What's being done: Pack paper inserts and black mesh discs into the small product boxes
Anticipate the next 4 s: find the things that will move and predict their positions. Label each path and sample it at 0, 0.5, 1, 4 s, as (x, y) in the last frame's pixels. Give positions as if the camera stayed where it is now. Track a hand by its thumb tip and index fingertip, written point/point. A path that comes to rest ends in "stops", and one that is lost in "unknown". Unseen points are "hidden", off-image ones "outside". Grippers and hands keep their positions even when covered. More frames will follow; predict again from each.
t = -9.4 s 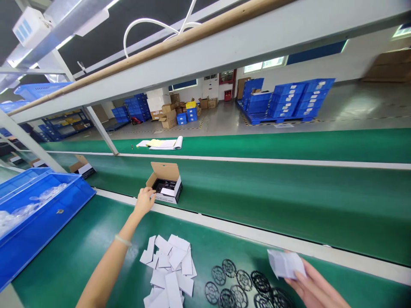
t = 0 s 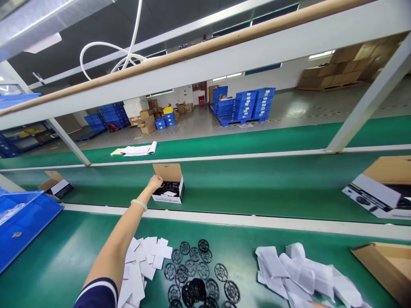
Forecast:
white paper insert: (169, 194) (180, 193) (193, 195) (266, 195)
left hand: (166, 177)/(164, 178) (181, 181)/(178, 181) (193, 187)/(189, 182) (137, 264)/(141, 251)

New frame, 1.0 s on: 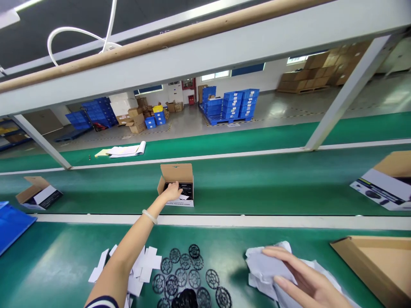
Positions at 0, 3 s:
white paper insert: (183, 198) (254, 194)
left hand: (183, 189)/(179, 184) (121, 281)/(126, 265)

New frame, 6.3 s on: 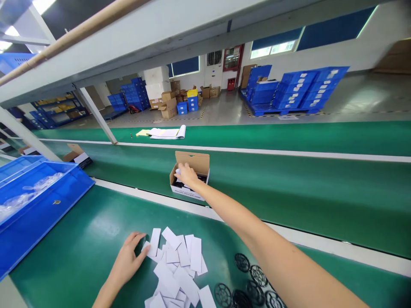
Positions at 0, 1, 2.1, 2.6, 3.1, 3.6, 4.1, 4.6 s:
white wrapped pouch: (179, 175) (346, 254) stops
white paper insert: (148, 249) (153, 251) outside outside outside outside outside outside
black mesh disc: hidden (242, 265) outside outside hidden hidden hidden hidden
left hand: (148, 244)/(148, 237) (153, 254)/(151, 255) outside outside outside outside outside outside
right hand: (177, 172)/(180, 169) (250, 276)/(236, 263) outside outside/(371, 307) unknown

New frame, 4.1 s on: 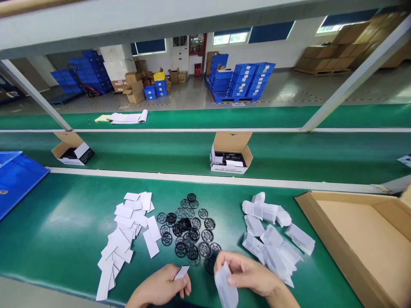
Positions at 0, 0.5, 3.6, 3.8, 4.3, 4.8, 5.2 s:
white paper insert: (182, 273) (161, 231) hidden hidden (137, 155) (153, 159) (160, 158)
white wrapped pouch: (226, 287) (215, 272) hidden hidden hidden (201, 193) (152, 145)
left hand: (189, 278)/(192, 295) (167, 229)/(171, 226) (131, 157)/(138, 154) (130, 157)/(139, 153) (140, 152)/(138, 153) (147, 158)/(153, 157) (125, 194)/(131, 193)
right hand: (228, 280)/(219, 270) (218, 264)/(212, 258) unknown

